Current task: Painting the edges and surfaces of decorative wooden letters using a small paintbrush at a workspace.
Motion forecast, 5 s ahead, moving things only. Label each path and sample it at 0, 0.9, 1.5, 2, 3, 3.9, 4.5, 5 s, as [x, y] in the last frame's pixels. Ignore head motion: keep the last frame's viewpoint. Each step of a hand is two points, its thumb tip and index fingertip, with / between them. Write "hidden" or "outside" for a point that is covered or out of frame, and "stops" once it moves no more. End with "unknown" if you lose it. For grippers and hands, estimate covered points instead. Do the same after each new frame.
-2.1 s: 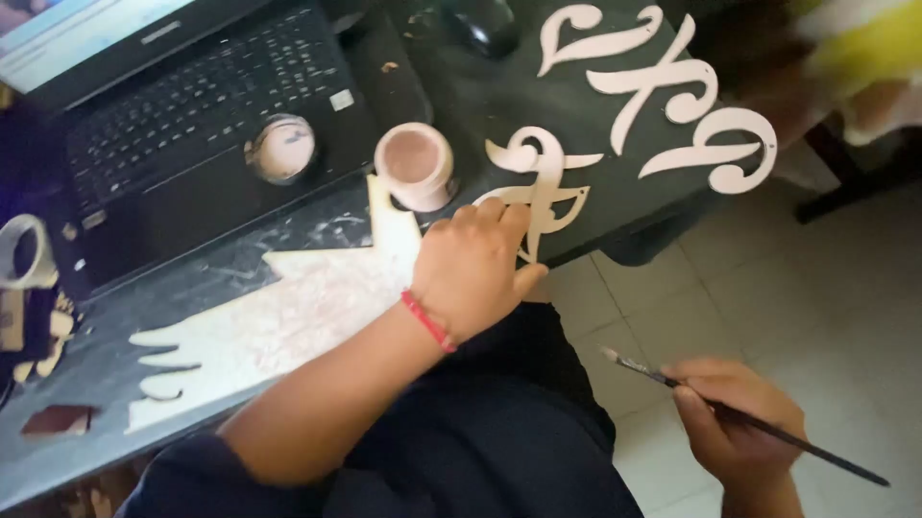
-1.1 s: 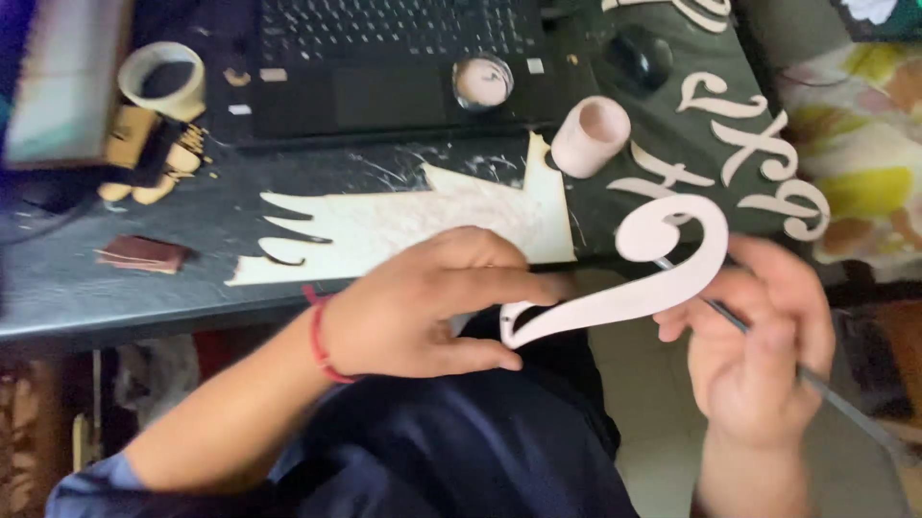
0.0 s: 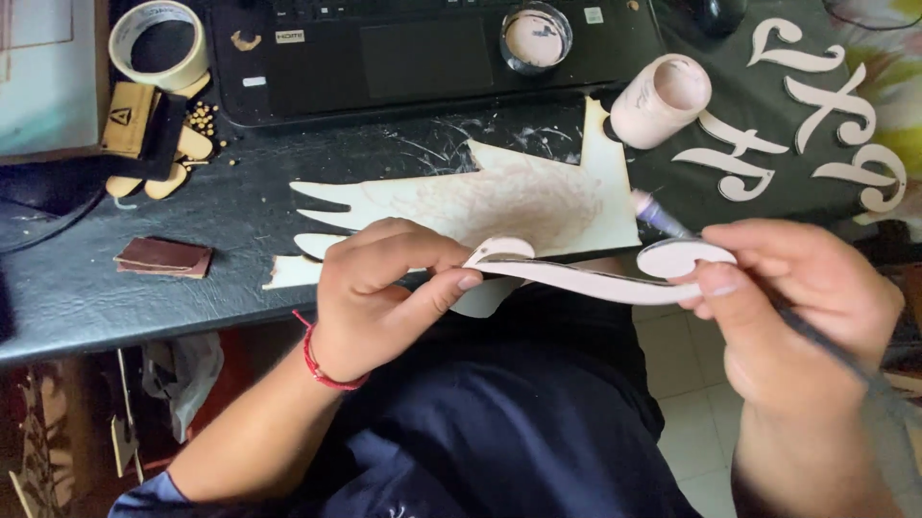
small black-handled paintbrush: [789, 317] [839, 368] [848, 385] [787, 420] [686, 374] [862, 300] [750, 324] [730, 349]
pale pink wooden script letter I: [605, 285] [602, 300] [627, 313] [639, 324] [593, 275] [647, 289] [632, 275] [638, 297]
left hand: [475, 276]/[468, 267] [446, 291]/[445, 281] [470, 314]/[469, 303] [470, 336]/[469, 319] [504, 220]/[542, 157] [494, 298]/[481, 300] [511, 309]/[509, 317] [534, 323]/[534, 334]
right hand: [706, 259]/[717, 236] [699, 324]/[697, 364] [723, 346]/[758, 395] [747, 354]/[777, 388] [597, 380]/[589, 395] [799, 237]/[818, 233] [678, 257]/[785, 183] [678, 286]/[797, 221]

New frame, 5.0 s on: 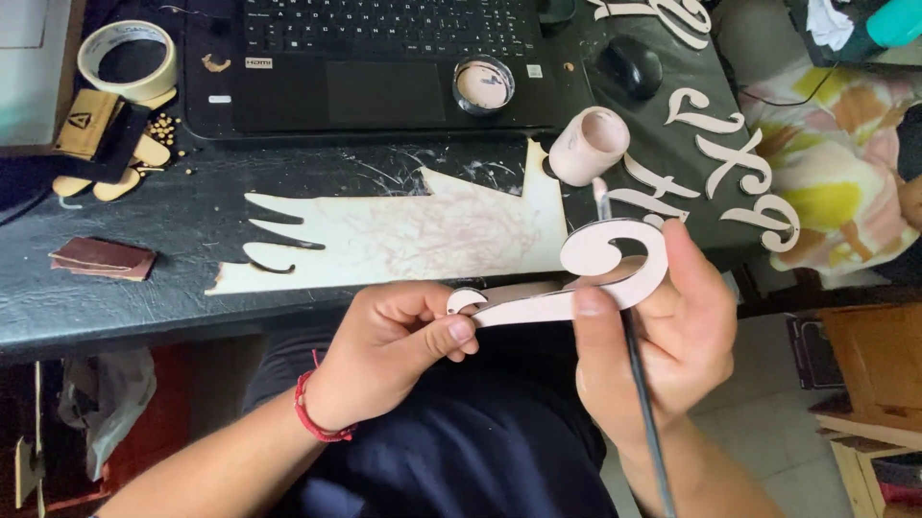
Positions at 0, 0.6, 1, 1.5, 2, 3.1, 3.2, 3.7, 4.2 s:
small black-handled paintbrush: [632, 345] [643, 310] [653, 349] [712, 352] [729, 364] [524, 303] [597, 308] [855, 287] [871, 264]
pale pink wooden script letter I: [562, 305] [589, 288] [579, 315] [622, 303] [599, 308] [426, 208] [418, 217] [561, 330] [579, 324]
left hand: [470, 327]/[471, 339] [484, 332]/[483, 346] [511, 331]/[457, 346] [491, 332]/[518, 319] [477, 323]/[507, 318] [417, 315]/[430, 276] [407, 325]/[426, 290] [493, 471]/[533, 429] [514, 508]/[549, 436]
right hand: [591, 292]/[677, 235] [590, 284]/[707, 209] [644, 302]/[697, 257] [689, 283]/[668, 299] [724, 298]/[730, 247] [493, 302]/[499, 258] [544, 298]/[540, 221] [669, 208]/[677, 157] [711, 177]/[710, 138]

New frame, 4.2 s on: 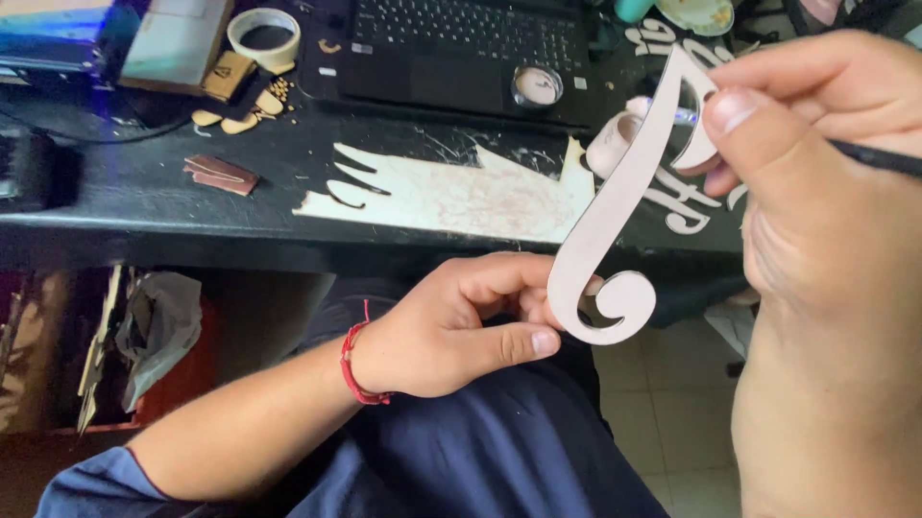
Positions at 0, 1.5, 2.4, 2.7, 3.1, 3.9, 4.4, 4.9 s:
small black-handled paintbrush: [836, 147] [880, 198] [863, 205] [850, 194] [795, 181] [888, 279] outside [794, 110]
pale pink wooden script letter I: [619, 199] [671, 211] [663, 220] [676, 211] [715, 308] [712, 233] [826, 121] [733, 111]
left hand: [554, 344]/[586, 297] [565, 339]/[594, 351] [548, 334]/[595, 369] [562, 343]/[584, 342] [555, 333]/[561, 330] [616, 259]/[607, 261] [659, 263]/[671, 252] [615, 298]/[637, 297]
right hand: [724, 86]/[724, 67] [817, 149]/[784, 128] [800, 151]/[779, 135] [798, 141]/[773, 121] [774, 241]/[806, 202] [778, 259]/[776, 240] [893, 129]/[892, 119] [780, 108]/[766, 116]

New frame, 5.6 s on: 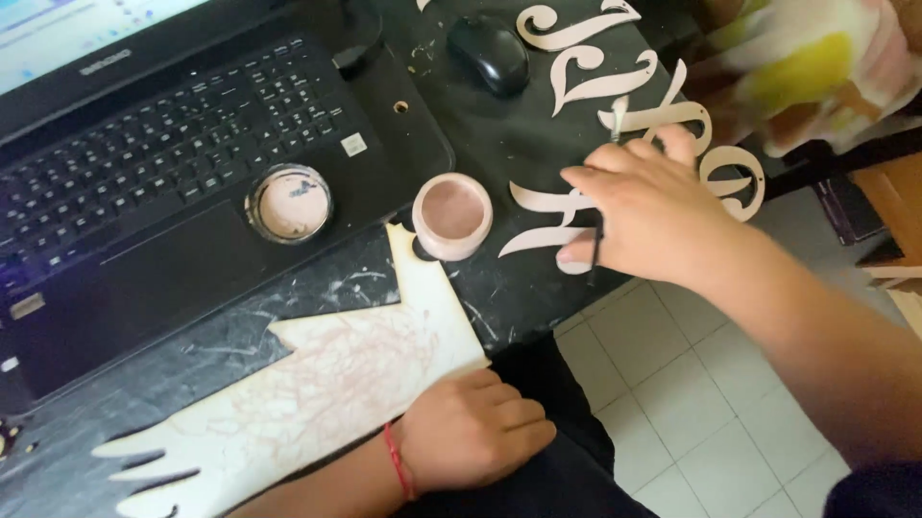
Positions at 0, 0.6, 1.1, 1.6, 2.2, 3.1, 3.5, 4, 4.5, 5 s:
small black-handled paintbrush: [605, 194] [587, 361] outside outside outside [648, 404] outside outside outside outside
pale pink wooden script letter H: [568, 223] [555, 398] [442, 517] outside outside [391, 505] [389, 505] [397, 502] [388, 515] outside
left hand: [546, 434]/[548, 430] [437, 448]/[473, 428] [396, 512]/[452, 474] outside outside outside/[406, 517] outside outside/[416, 512] outside outside
right hand: [558, 260]/[563, 175] [566, 418]/[534, 364] outside/[463, 514] unknown

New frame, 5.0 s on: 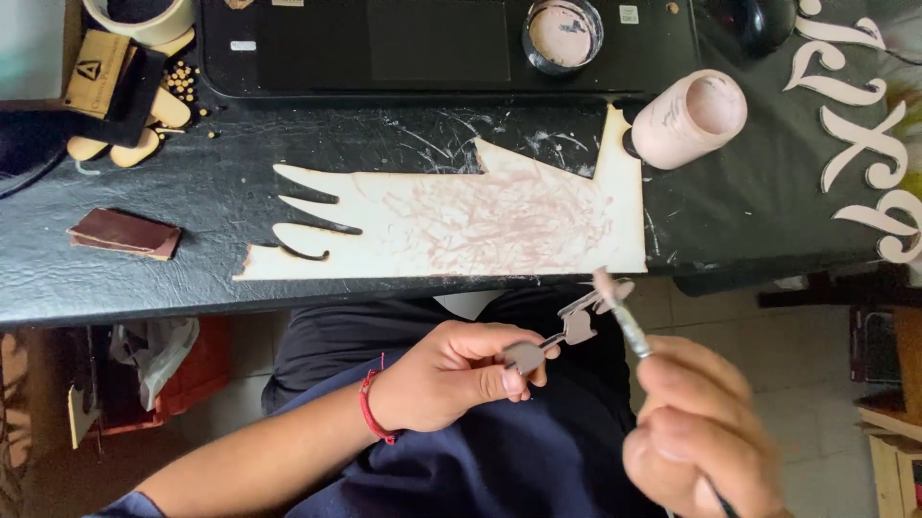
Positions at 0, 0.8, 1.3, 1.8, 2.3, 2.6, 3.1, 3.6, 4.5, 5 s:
small black-handled paintbrush: [677, 410] [704, 447] [761, 495] [783, 444] [692, 404] [632, 404] [655, 396] [609, 434] [599, 437] [797, 465]
pale pink wooden script letter H: [559, 335] [561, 338] [543, 313] [556, 322] [560, 336] [565, 336] [562, 323] [552, 314] [552, 331] [552, 322]
left hand: [523, 386]/[551, 364] [519, 389]/[549, 357] [504, 373]/[545, 350] [502, 382]/[550, 357] [513, 396]/[558, 364] [521, 400]/[565, 364] [520, 386]/[555, 364] [513, 380]/[553, 353] [511, 392]/[549, 371] [481, 376]/[543, 357]
right hand: [647, 420]/[662, 416] [657, 435]/[679, 467] [734, 485]/[735, 468] [770, 443]/[815, 445] [653, 385]/[662, 400] [603, 388]/[610, 397] [619, 376]/[591, 379] [566, 419]/[559, 414] [570, 462]/[568, 448] [806, 505]/[790, 497]

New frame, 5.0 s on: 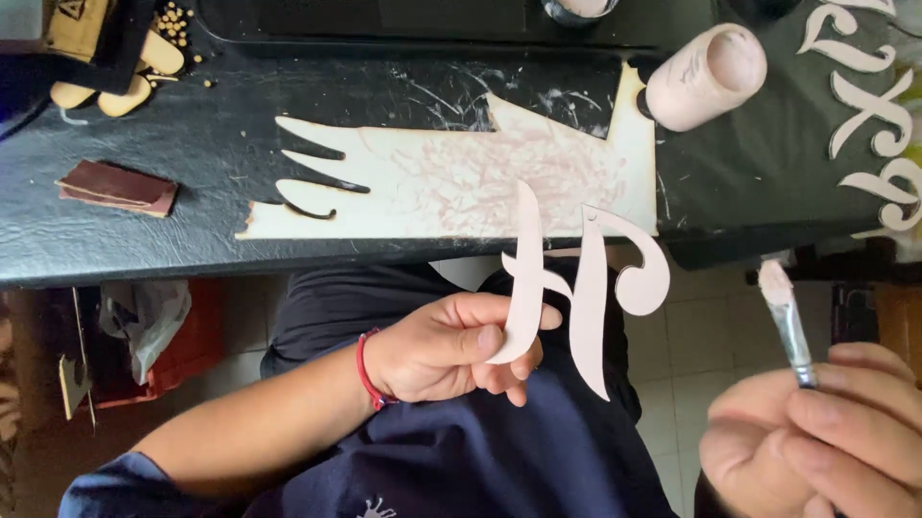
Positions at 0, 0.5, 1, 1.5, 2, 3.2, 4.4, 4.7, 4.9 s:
small black-handled paintbrush: [817, 417] [767, 358] [749, 351] [733, 348] [751, 342] [745, 347] [679, 380] [792, 355] [729, 352]
pale pink wooden script letter H: [566, 285] [591, 264] [602, 261] [598, 264] [613, 287] [611, 290] [510, 321] [489, 362] [487, 359]
left hand: [495, 340]/[555, 321] [526, 307]/[532, 262] [544, 312]/[545, 266] [549, 327]/[550, 273] [548, 359]/[564, 297] [538, 345]/[558, 301] [441, 304]/[482, 283] [452, 313]/[490, 288] [452, 309]/[488, 289]
right hand: [826, 455]/[808, 448] [742, 353]/[743, 311] [689, 313]/[714, 290] [677, 295]/[694, 282] [694, 298]/[713, 295] [687, 310]/[705, 300] [657, 365]/[650, 345] [806, 379]/[765, 365] [762, 377]/[739, 367]

